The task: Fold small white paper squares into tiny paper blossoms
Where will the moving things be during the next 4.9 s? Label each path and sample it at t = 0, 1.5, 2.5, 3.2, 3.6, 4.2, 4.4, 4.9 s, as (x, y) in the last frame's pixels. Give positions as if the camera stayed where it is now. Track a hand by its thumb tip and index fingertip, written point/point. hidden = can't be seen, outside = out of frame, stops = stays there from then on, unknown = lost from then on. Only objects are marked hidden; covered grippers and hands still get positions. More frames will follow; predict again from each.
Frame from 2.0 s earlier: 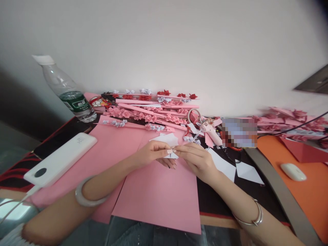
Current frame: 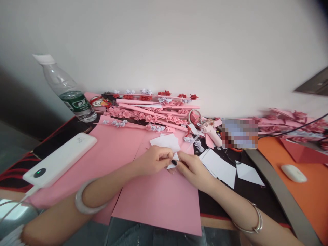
small folded white paper: (174, 161) (174, 152) (175, 158) (175, 159) (175, 161) (175, 161) (175, 160) (175, 154)
left hand: (175, 162)/(169, 165) (173, 150)/(172, 144) (178, 160)/(174, 153) (177, 161)/(172, 155) (178, 164)/(172, 155) (178, 165)/(174, 155) (178, 165)/(174, 155) (177, 159)/(173, 147)
right hand: (176, 161)/(178, 169) (183, 157)/(175, 155) (180, 155)/(181, 158) (178, 155)/(182, 155) (179, 155)/(184, 163) (180, 157)/(184, 164) (179, 157)/(184, 165) (182, 153)/(186, 161)

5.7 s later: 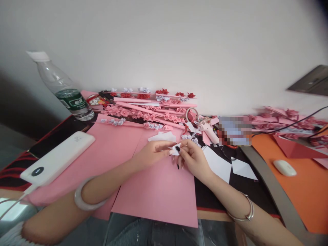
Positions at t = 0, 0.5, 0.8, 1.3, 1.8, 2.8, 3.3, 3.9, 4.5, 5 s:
left hand: (174, 151)/(177, 147) (173, 150)/(177, 154) (173, 149)/(175, 153) (172, 151)/(174, 154) (173, 156)/(174, 157) (172, 151)/(171, 157) (172, 153)/(173, 156) (172, 154)/(172, 156) (172, 155)/(173, 156) (171, 152)/(173, 153)
right hand: (179, 148)/(178, 148) (182, 150)/(174, 147) (182, 152)/(173, 148) (182, 156)/(171, 151) (184, 153)/(175, 147) (180, 152)/(172, 147) stops

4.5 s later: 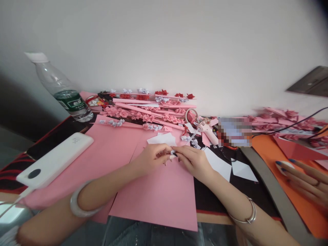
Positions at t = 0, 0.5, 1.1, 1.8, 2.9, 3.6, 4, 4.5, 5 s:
left hand: (171, 156)/(172, 158) (170, 154)/(173, 155) (173, 153)/(175, 156) (171, 148)/(174, 153) (175, 160)/(173, 151) (169, 149)/(173, 147) (171, 154)/(175, 148) (167, 153)/(175, 148) (171, 151)/(176, 145)
right hand: (179, 154)/(171, 149) (181, 153)/(173, 147) (180, 153)/(172, 151) (182, 158)/(170, 150) (178, 155)/(182, 165) (179, 155)/(180, 161) (177, 157)/(177, 162) (176, 158)/(179, 164) (181, 154)/(178, 158)

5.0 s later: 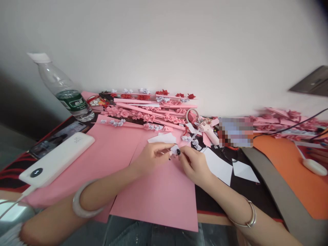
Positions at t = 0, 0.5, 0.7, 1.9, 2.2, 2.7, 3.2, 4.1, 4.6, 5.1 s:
small folded white paper: (174, 150) (173, 153) (174, 154) (174, 155) (173, 156) (173, 153) (175, 157) (173, 152) stops
left hand: (171, 152)/(177, 146) (173, 150)/(172, 166) (174, 151)/(173, 165) (176, 158)/(171, 167) (176, 160)/(171, 167) (172, 155)/(168, 165) (173, 167)/(171, 169) (170, 154)/(174, 160) stops
right hand: (181, 154)/(178, 158) (179, 157)/(178, 162) (179, 156)/(177, 163) (178, 156)/(177, 164) (178, 156)/(178, 166) (181, 152)/(186, 162) (177, 160)/(180, 167) (180, 157)/(174, 148) (182, 154)/(173, 145) (182, 154)/(173, 145)

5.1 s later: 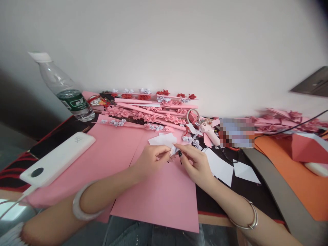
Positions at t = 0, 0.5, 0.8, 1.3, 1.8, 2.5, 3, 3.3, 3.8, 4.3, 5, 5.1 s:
small folded white paper: (174, 150) (174, 151) (176, 149) (174, 152) (173, 153) (171, 150) (175, 157) (176, 159) (175, 152) (175, 149) (173, 152) (173, 153)
left hand: (170, 153)/(175, 158) (170, 153)/(174, 159) (170, 153)/(174, 160) (175, 153)/(179, 157) (176, 152)/(176, 158) (173, 148)/(176, 152) (177, 156)/(178, 160) (178, 158)/(176, 162) (174, 153)/(177, 151) (172, 151)/(176, 145) (168, 153)/(178, 148) (169, 153)/(178, 149)
right hand: (183, 154)/(174, 145) (183, 155)/(174, 147) (184, 153)/(176, 146) (182, 153)/(175, 149) (182, 154)/(176, 151) (181, 161)/(173, 149) (181, 154)/(181, 155) (181, 155)/(186, 164) (181, 154)/(179, 158) (180, 156)/(180, 161) (179, 159)/(178, 165) (179, 159)/(178, 165)

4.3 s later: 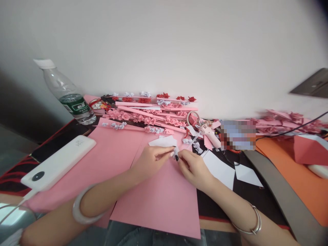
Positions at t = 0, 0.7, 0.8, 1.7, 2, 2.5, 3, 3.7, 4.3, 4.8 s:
left hand: (172, 154)/(176, 148) (169, 156)/(178, 151) (169, 156)/(178, 152) (173, 153)/(170, 166) (174, 155)/(168, 167) (174, 155)/(165, 167) (173, 155)/(165, 166) (172, 152)/(166, 165) (173, 153)/(164, 166) (173, 153)/(163, 167)

